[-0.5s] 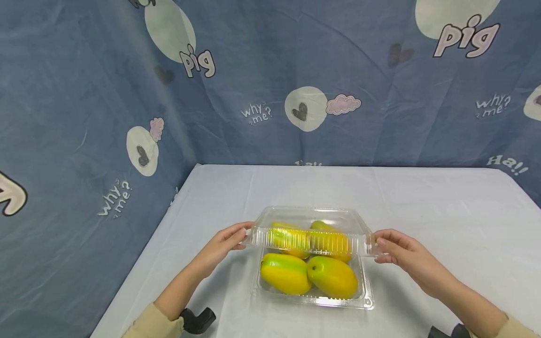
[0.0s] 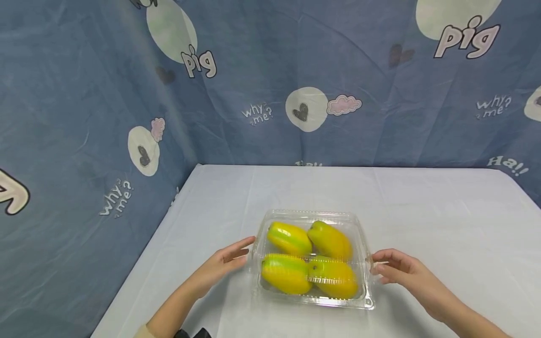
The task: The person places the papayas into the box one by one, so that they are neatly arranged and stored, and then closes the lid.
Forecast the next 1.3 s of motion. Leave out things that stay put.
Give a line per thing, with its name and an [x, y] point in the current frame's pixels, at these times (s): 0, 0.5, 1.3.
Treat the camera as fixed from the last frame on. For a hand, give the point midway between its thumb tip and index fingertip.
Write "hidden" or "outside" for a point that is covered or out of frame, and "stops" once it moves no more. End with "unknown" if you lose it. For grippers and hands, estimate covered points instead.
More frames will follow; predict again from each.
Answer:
left hand: [244, 246] [247, 266] unknown
right hand: [365, 261] [361, 284] unknown

